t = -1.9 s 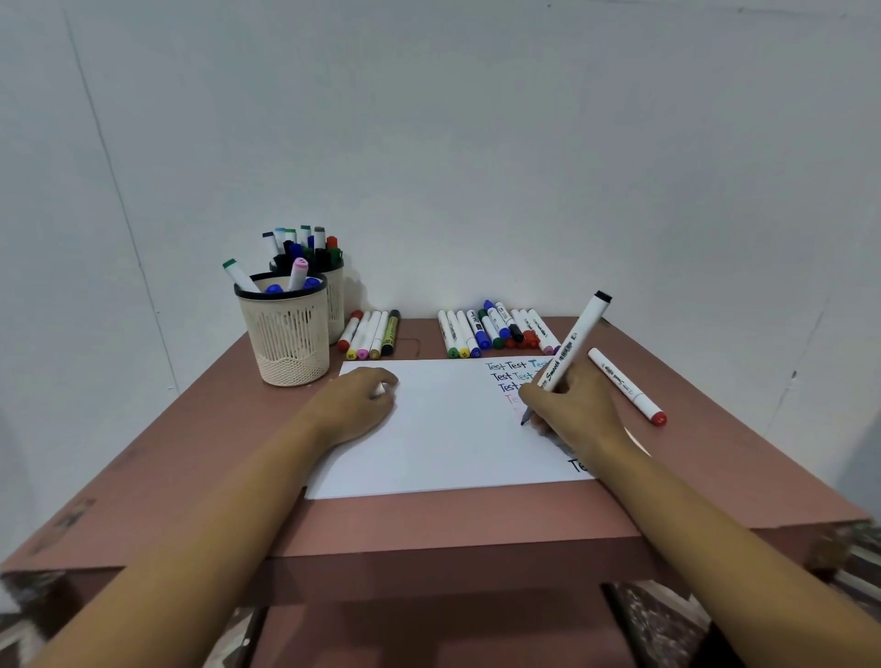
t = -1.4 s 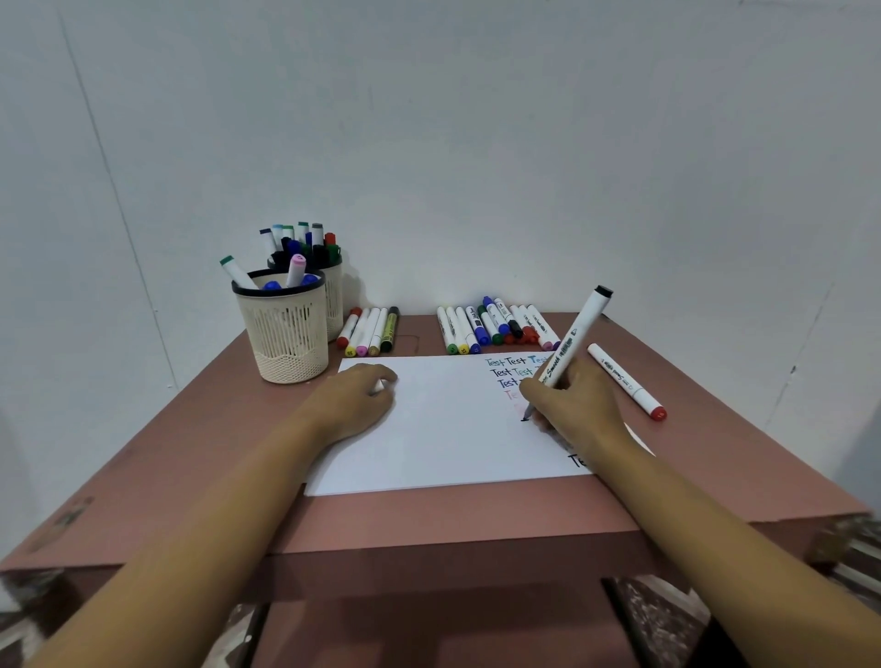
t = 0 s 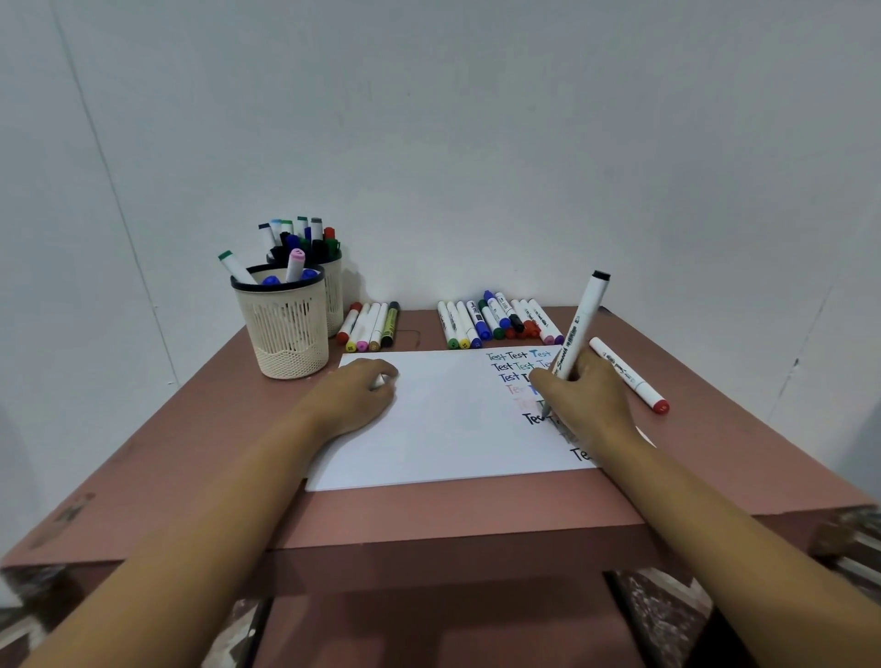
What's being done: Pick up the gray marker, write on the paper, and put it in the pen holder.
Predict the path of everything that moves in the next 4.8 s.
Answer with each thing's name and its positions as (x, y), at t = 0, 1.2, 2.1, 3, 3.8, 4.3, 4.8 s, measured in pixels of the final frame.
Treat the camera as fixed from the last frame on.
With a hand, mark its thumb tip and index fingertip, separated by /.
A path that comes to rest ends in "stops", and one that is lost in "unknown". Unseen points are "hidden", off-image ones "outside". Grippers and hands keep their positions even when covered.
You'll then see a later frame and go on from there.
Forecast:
white marker with dark gray ends: (575, 342) (592, 339) (517, 301) (482, 313) (474, 318) (410, 310) (318, 205)
white cap with gray end: (380, 380) (380, 379) (400, 353) (419, 346) (413, 344) hidden hidden
left hand: (389, 381)/(398, 369) (389, 380)/(399, 368) (412, 344)/(409, 345) (431, 346)/(430, 357) (429, 340)/(430, 347) (380, 292)/(375, 284) (297, 144)/(281, 110)
right hand: (538, 371)/(554, 380) (549, 366)/(560, 376) (465, 317)/(471, 325) (442, 313)/(435, 334) (437, 317)/(428, 333) (500, 324)/(485, 326) (450, 370)/(447, 362)

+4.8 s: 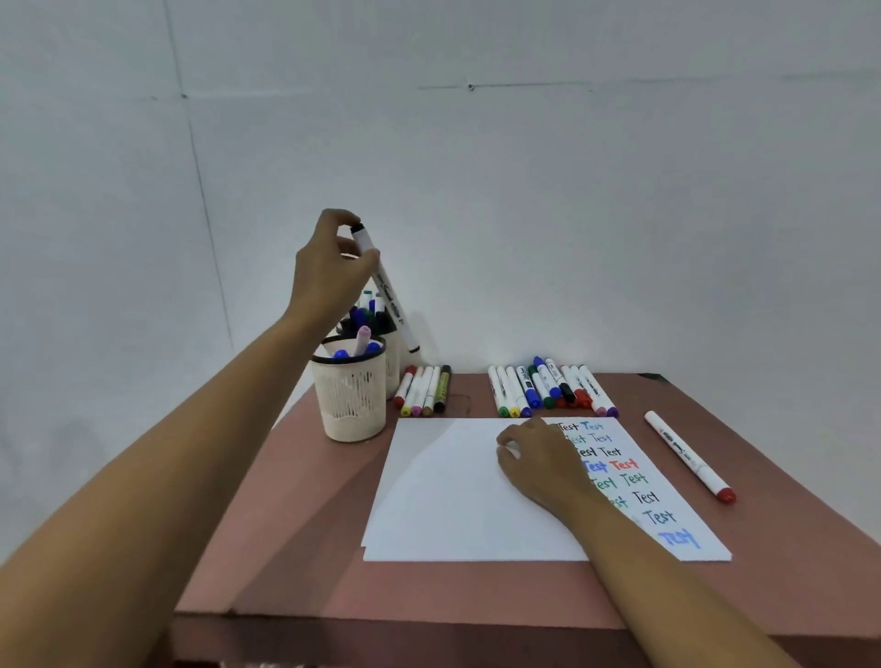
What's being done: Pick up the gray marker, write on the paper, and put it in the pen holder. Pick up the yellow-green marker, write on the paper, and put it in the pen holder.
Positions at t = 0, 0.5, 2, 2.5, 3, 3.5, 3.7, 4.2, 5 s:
white marker with dark gray ends: (385, 291) (347, 322) (372, 328) (372, 328) (372, 328) hidden hidden hidden hidden
yellow-green marker: (442, 388) (442, 388) (442, 388) (445, 378) (481, 397) (499, 418) (495, 416) (503, 416) (608, 408)
left hand: (371, 244)/(360, 218) (345, 286)/(343, 277) (443, 443)/(434, 444) (440, 440)/(434, 440) (458, 427)/(453, 383) (468, 428)/(466, 413) (473, 430)/(464, 425) (487, 436)/(486, 428) (423, 426)/(441, 421)
right hand: (500, 441)/(497, 432) (501, 441)/(497, 432) (442, 404)/(446, 399) (451, 385)/(443, 385) (523, 378)/(502, 379) (541, 405)/(522, 403) (515, 382)/(514, 409) (500, 395)/(493, 422) (560, 413)/(568, 410)

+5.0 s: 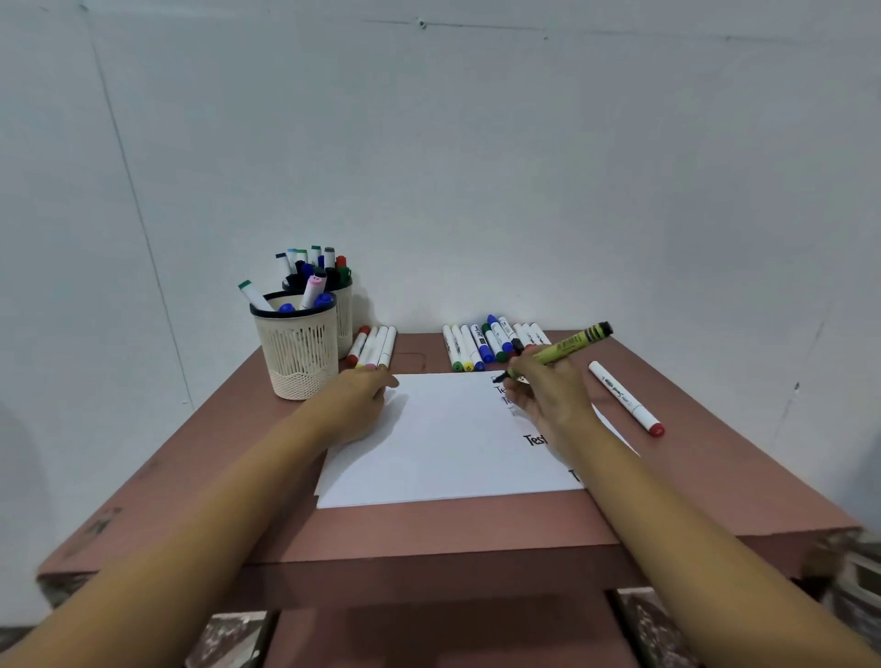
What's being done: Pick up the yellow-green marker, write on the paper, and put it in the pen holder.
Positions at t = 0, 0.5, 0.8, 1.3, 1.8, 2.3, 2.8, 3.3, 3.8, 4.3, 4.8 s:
yellow-green marker: (555, 353) (583, 383) (576, 389) (577, 389) (582, 387) (586, 387) (595, 385) (591, 384) (606, 379) (560, 333) (504, 341)
left hand: (376, 381)/(395, 376) (372, 404)/(372, 412) (373, 403)/(371, 411) (373, 402)/(373, 410) (374, 401)/(376, 410) (374, 400)/(372, 407) (373, 401)/(371, 408) (373, 402)/(371, 410) (363, 396)/(382, 383) (407, 363)/(402, 365) (433, 378)/(425, 374)
right hand: (511, 362)/(519, 358) (547, 407)/(560, 412) (539, 409)/(552, 414) (539, 408)/(556, 415) (545, 406)/(561, 417) (549, 404)/(561, 416) (554, 402)/(564, 413) (554, 401)/(568, 412) (568, 396)/(577, 402) (530, 351)/(530, 356) (476, 338)/(470, 354)

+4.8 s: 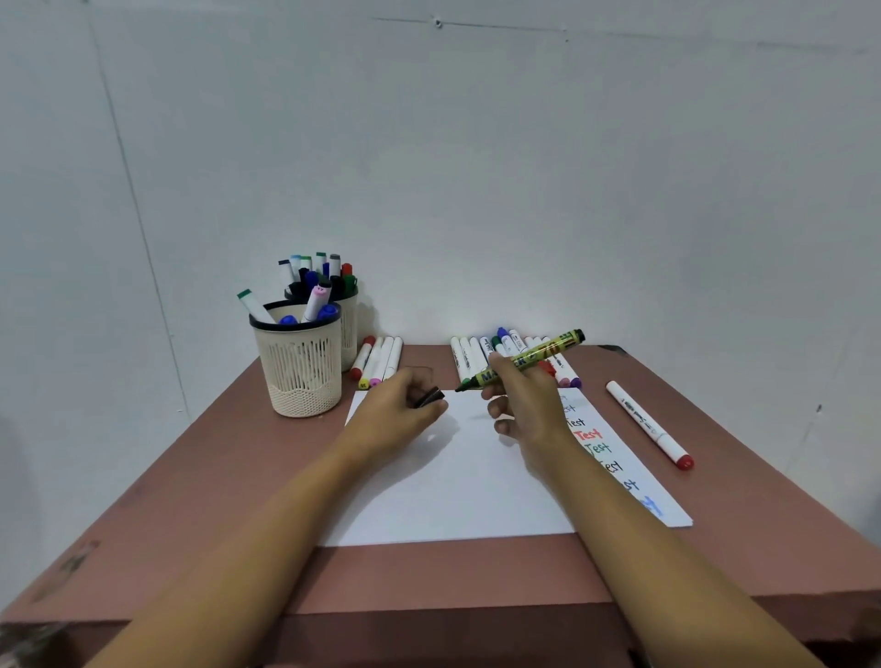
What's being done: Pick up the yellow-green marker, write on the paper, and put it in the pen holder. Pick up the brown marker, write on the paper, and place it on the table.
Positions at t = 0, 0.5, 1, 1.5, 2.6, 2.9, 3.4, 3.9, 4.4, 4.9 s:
yellow-green marker: (520, 361) (500, 367) (497, 367) (490, 364) (275, 228) (297, 304) (303, 306) stops
black marker cap: (428, 398) (441, 391) (449, 390) (438, 384) (249, 174) (290, 277) (299, 286) (308, 296) stops
left hand: (443, 399)/(435, 394) (455, 394)/(447, 396) (450, 378)/(454, 406) (441, 372)/(450, 388) (264, 181)/(245, 162) (297, 277)/(296, 274) (342, 283)/(353, 274) (426, 420)/(416, 407) (427, 420)/(412, 429) (425, 420)/(411, 430)
right hand: (490, 356)/(484, 374) (468, 359)/(466, 384) (464, 364)/(462, 381) (466, 357)/(464, 366) (479, 412)/(476, 408) (480, 412)/(476, 408) (480, 412)/(477, 408) (478, 414)/(479, 411) (413, 362)/(413, 369) (405, 365)/(401, 369)

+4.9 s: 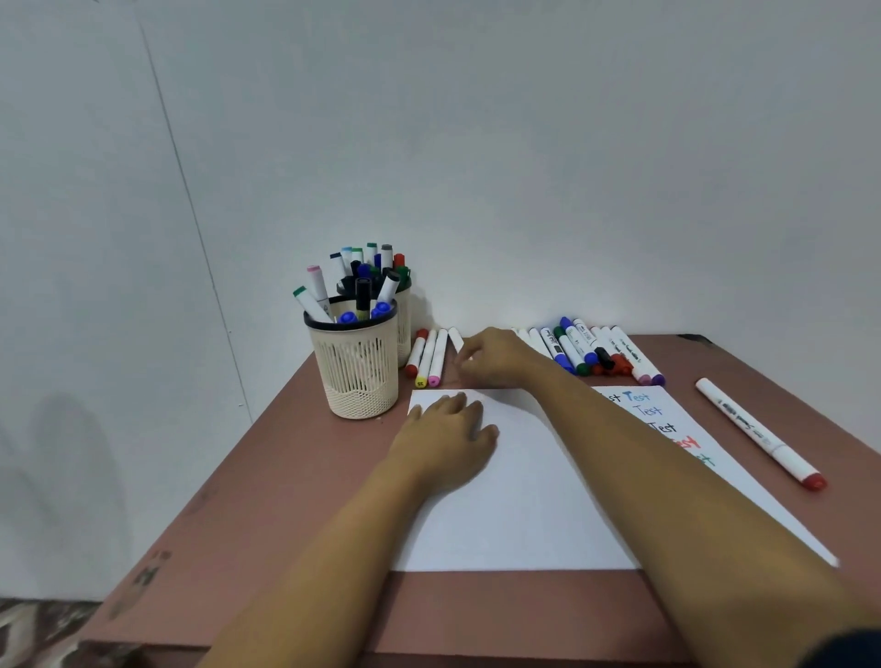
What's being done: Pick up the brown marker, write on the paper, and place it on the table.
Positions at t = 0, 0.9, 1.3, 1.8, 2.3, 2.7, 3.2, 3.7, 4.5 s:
white marker with brown ends: (460, 344) (552, 385) (565, 390) (575, 389) (630, 374) (683, 373) (771, 449) (755, 454) (783, 447)
white cap with brown end: hidden hidden hidden hidden (479, 402) (471, 421) (461, 445) stops
left hand: (489, 423)/(474, 433) (509, 401)/(504, 381) (526, 408)/(501, 426) (538, 411)/(529, 431) (491, 396)/(489, 387) (472, 412)/(474, 395) (476, 444)/(481, 429) stops
right hand: (463, 362)/(458, 365) (596, 362)/(586, 354) (550, 384)/(545, 392) (547, 380)/(539, 399) (605, 356)/(587, 362) (600, 384)/(612, 385) (649, 439)/(693, 471) (657, 466)/(695, 482) (682, 454)/(730, 479)

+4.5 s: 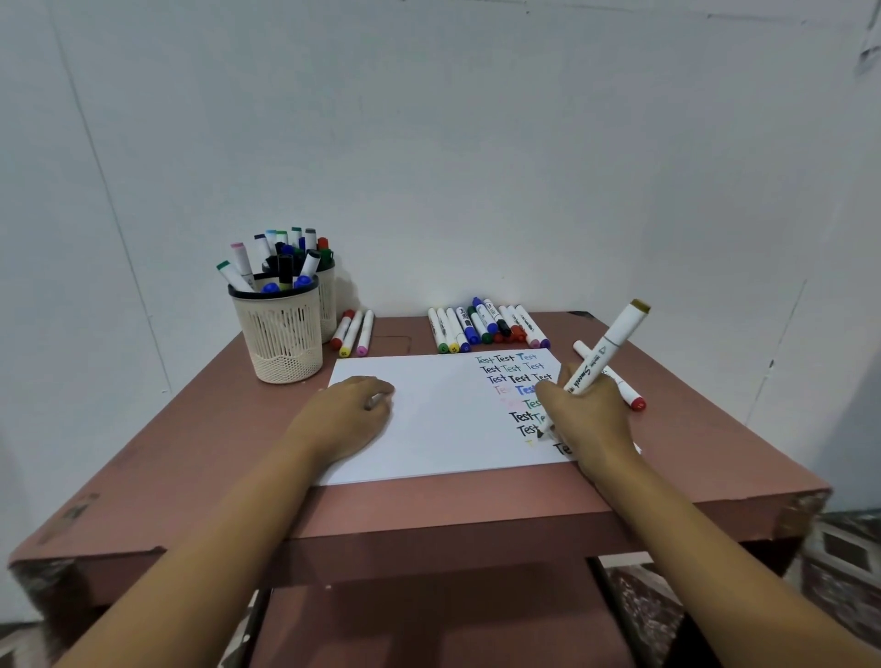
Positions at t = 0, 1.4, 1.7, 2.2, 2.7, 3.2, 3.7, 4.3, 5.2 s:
white marker with brown ends: (595, 365) (603, 363) (590, 366) (587, 363) (603, 362) (585, 314) (512, 327) (489, 335) (451, 331)
white cap with brown end: (374, 399) (374, 399) (374, 400) (374, 399) (365, 394) (381, 359) (420, 367) (433, 361) (407, 344)
left hand: (387, 394)/(395, 383) (386, 396)/(396, 384) (385, 396)/(395, 384) (387, 395)/(396, 384) (371, 400)/(370, 398) (393, 356)/(390, 354) (431, 372)/(428, 366) (453, 361)/(445, 372) (423, 339)/(423, 347)
right hand: (544, 387)/(570, 397) (554, 382)/(574, 393) (546, 385)/(565, 395) (548, 385)/(566, 398) (558, 377)/(564, 388) (528, 304)/(535, 343) (471, 313)/(471, 333) (447, 328)/(478, 347) (498, 301)/(484, 323)

